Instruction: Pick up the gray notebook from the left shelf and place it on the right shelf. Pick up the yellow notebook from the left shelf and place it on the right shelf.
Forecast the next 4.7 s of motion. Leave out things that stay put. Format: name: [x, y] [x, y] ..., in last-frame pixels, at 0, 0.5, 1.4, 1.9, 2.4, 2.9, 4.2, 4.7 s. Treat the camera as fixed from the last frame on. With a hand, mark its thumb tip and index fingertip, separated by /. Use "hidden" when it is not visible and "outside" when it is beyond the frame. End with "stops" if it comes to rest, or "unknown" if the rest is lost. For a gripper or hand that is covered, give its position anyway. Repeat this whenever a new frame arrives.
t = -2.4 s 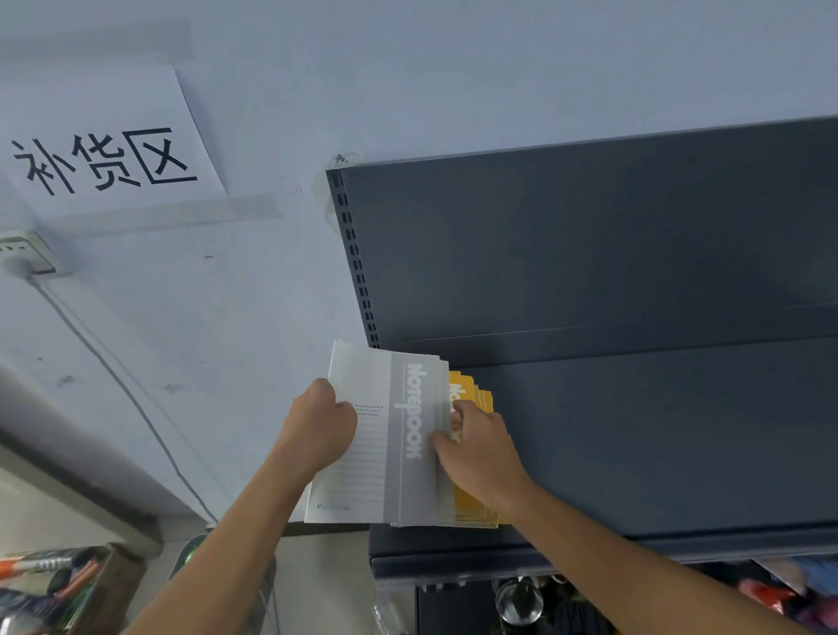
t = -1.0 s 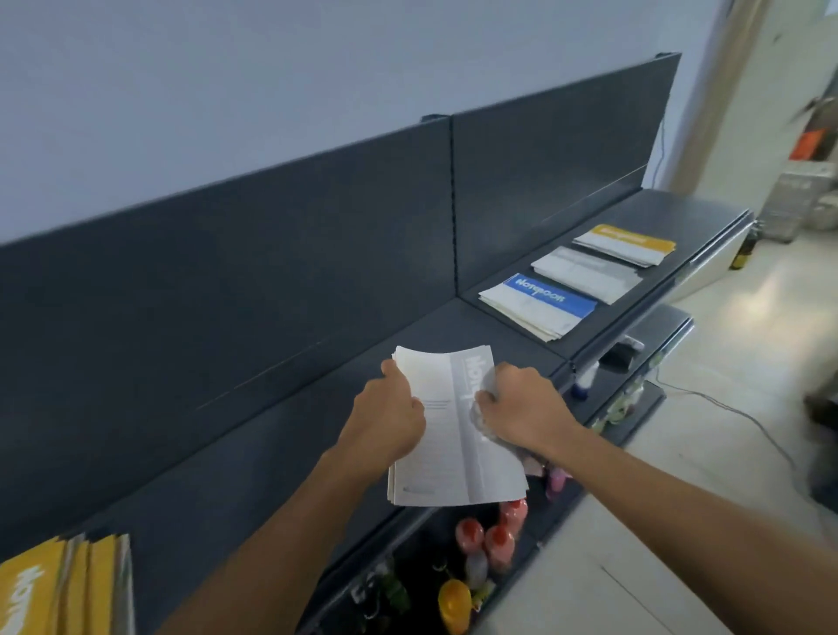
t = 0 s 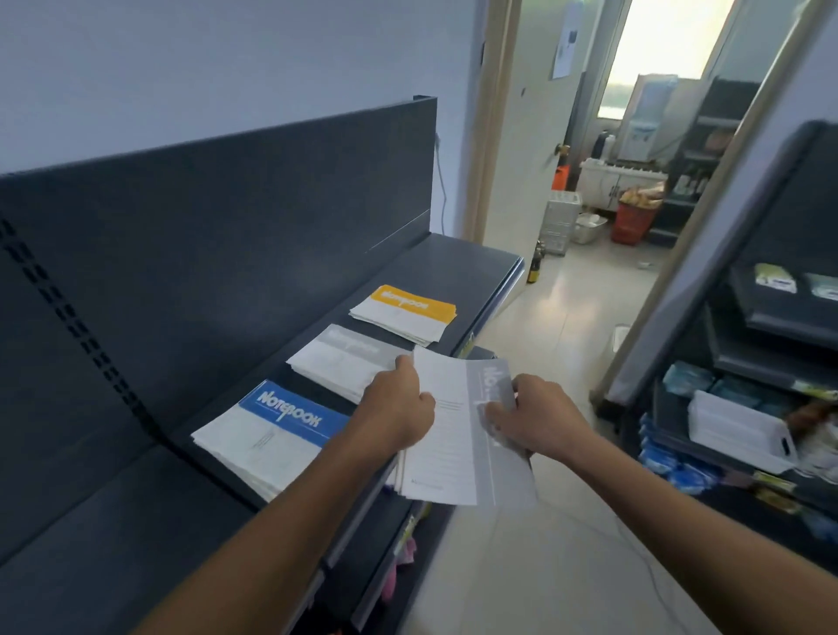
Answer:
gray notebook stack: [463, 429] [517, 352] [517, 278] [469, 269] [445, 277] [445, 278] hidden hidden
left hand: [422, 388]/[411, 372] [488, 320]/[476, 306] [490, 262]/[478, 254] [444, 264]/[424, 258] [423, 277]/[405, 274] [424, 280]/[403, 267] outside outside
right hand: [491, 403]/[508, 411] [538, 332]/[548, 334] [530, 259]/[529, 258] [470, 251]/[471, 252] [443, 260]/[446, 260] [437, 263]/[442, 255] [359, 589]/[325, 598] outside

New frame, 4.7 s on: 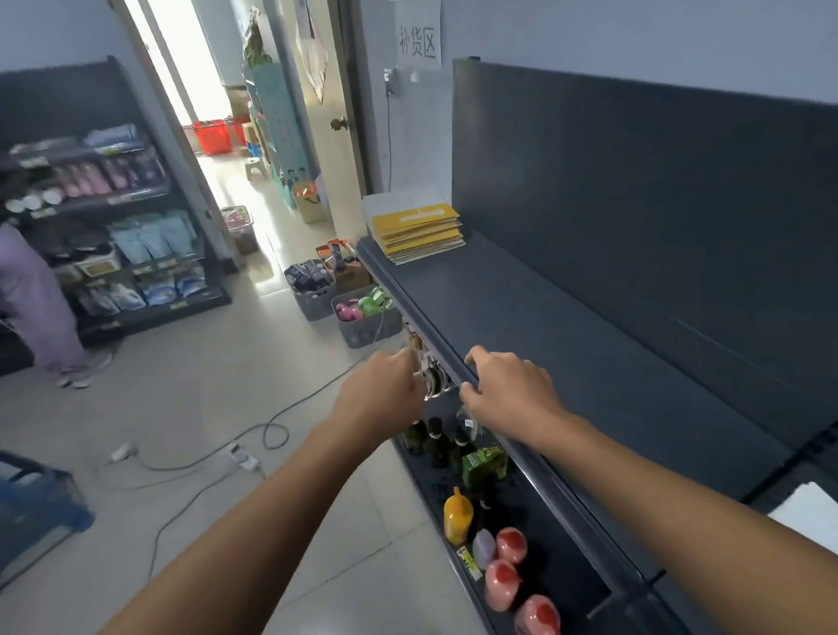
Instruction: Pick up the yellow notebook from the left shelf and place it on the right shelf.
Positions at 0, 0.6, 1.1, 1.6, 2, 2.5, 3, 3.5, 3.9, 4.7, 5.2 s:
yellow notebook stack: [410, 209] [410, 209] [410, 209] [410, 209] [410, 209] [404, 214] [395, 210] [393, 207] [392, 206] [426, 244] [456, 358]
left hand: [415, 372]/[413, 368] [348, 278]/[349, 277] [315, 225]/[319, 231] [360, 185]/[366, 189] [400, 177]/[404, 183] [407, 195]/[406, 189] [396, 195]/[397, 192] [395, 191]/[397, 185] [397, 180]/[397, 184] [438, 217]/[448, 205] [482, 316]/[502, 302]
right hand: [466, 375]/[471, 365] [389, 287]/[397, 283] [356, 230]/[364, 225] [384, 203]/[393, 201] [412, 197]/[423, 197] [414, 214]/[413, 228] [401, 206]/[423, 214] [406, 209]/[414, 217] [402, 214]/[404, 216] [437, 239]/[443, 252] [472, 374]/[470, 397]

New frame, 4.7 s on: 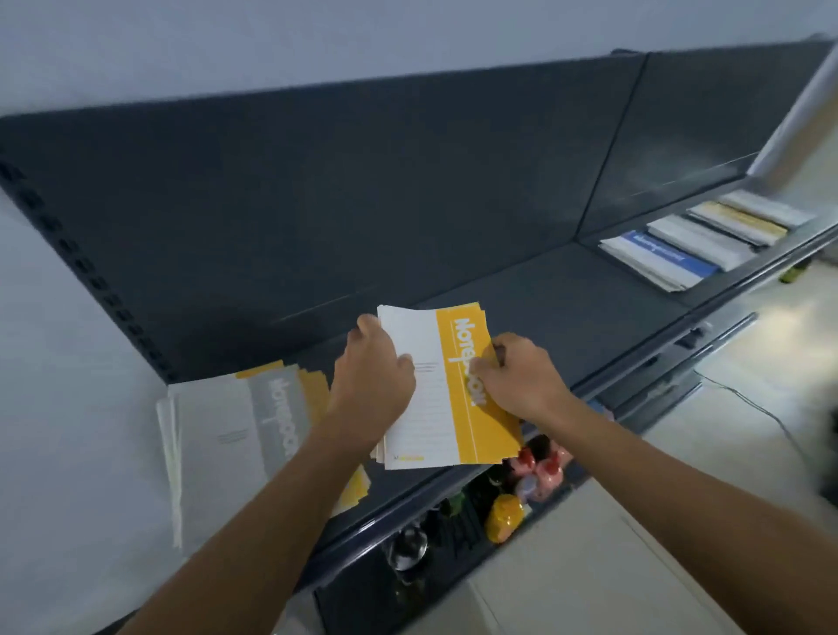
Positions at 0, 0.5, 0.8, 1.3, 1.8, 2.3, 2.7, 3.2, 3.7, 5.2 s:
yellow notebook stack: [443, 386] [668, 354] [776, 345] outside outside outside outside outside outside [814, 189]
left hand: [401, 351]/[381, 331] [642, 313]/[623, 293] [753, 303]/[734, 282] [830, 287]/[809, 266] outside outside outside outside [834, 177]/[830, 170] [800, 175]/[789, 175]
right hand: [475, 354]/[485, 357] [702, 333]/[709, 344] [814, 328]/[815, 341] outside outside outside outside outside outside [802, 178]/[790, 176]

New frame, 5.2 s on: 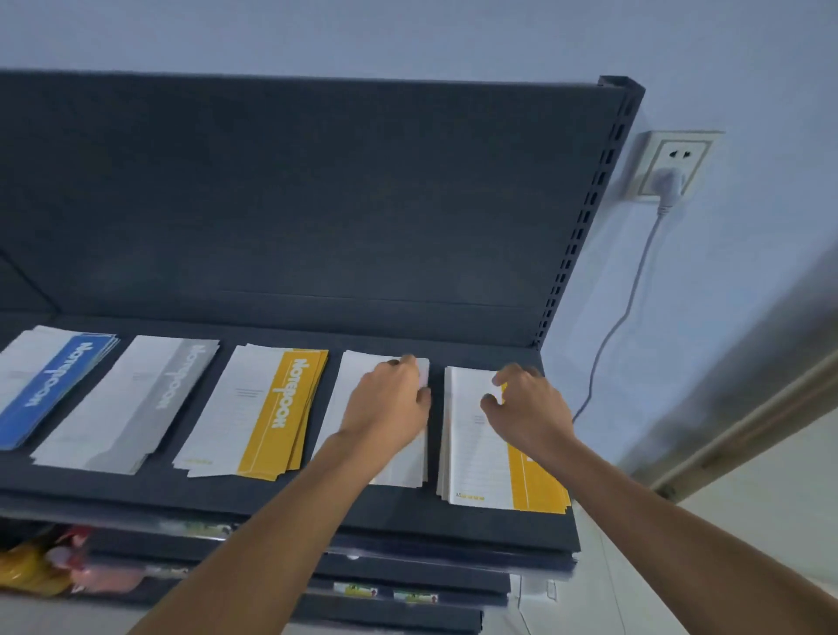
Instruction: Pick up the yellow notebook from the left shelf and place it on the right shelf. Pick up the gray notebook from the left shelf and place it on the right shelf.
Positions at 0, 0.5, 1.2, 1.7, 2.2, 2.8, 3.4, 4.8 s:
left hand: [423, 380]/[414, 370] [84, 417]/[81, 415] outside outside outside outside outside outside
right hand: [491, 392]/[497, 377] [170, 407]/[176, 397] outside outside outside outside outside outside

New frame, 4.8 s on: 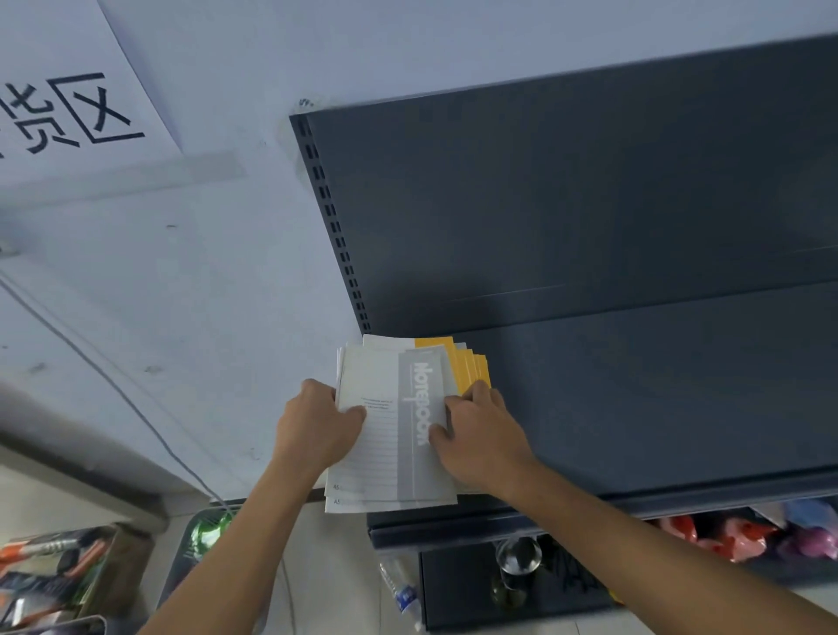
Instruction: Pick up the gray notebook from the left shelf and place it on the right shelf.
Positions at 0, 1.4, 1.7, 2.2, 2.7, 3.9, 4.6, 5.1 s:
gray notebook stack: [392, 427] [405, 408] [458, 404] [657, 418] outside outside outside outside
left hand: [354, 409]/[339, 410] [366, 375]/[353, 363] [422, 361]/[416, 352] [621, 367]/[591, 353] outside outside outside outside
right hand: [434, 417]/[449, 421] [441, 403]/[458, 389] [497, 396]/[506, 397] [706, 412]/[729, 405] outside outside outside outside

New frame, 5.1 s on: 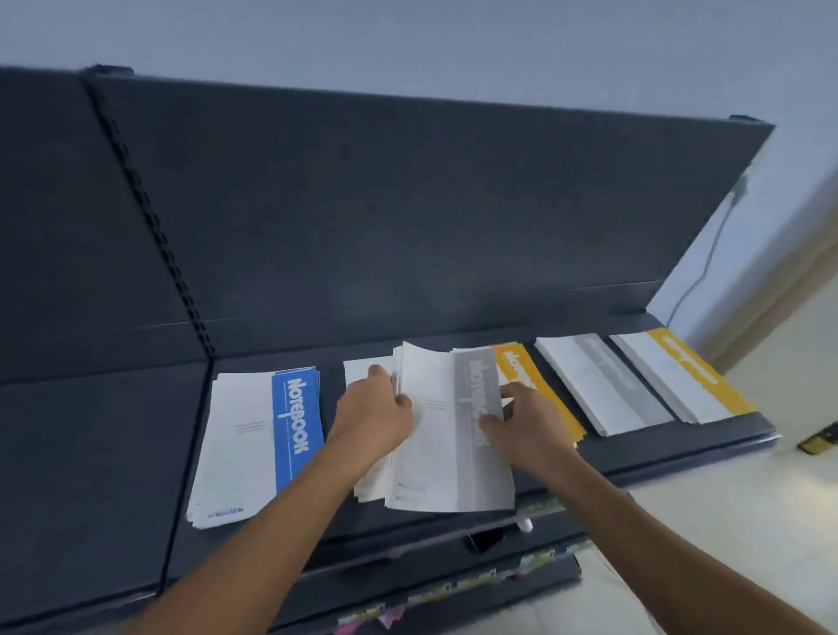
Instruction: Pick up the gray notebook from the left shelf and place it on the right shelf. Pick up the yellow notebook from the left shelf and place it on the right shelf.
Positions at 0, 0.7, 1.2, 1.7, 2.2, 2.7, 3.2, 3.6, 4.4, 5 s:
gray notebook stack: [449, 428] [408, 421] [397, 404] [397, 404] [397, 404] hidden hidden hidden hidden hidden
left hand: [396, 389]/[389, 383] [365, 400]/[349, 399] [369, 387]/[350, 368] [222, 445]/[209, 431] outside unknown
right hand: [486, 416]/[488, 395] [443, 400]/[446, 381] [432, 381]/[430, 364] [286, 420]/[276, 407] outside outside unknown

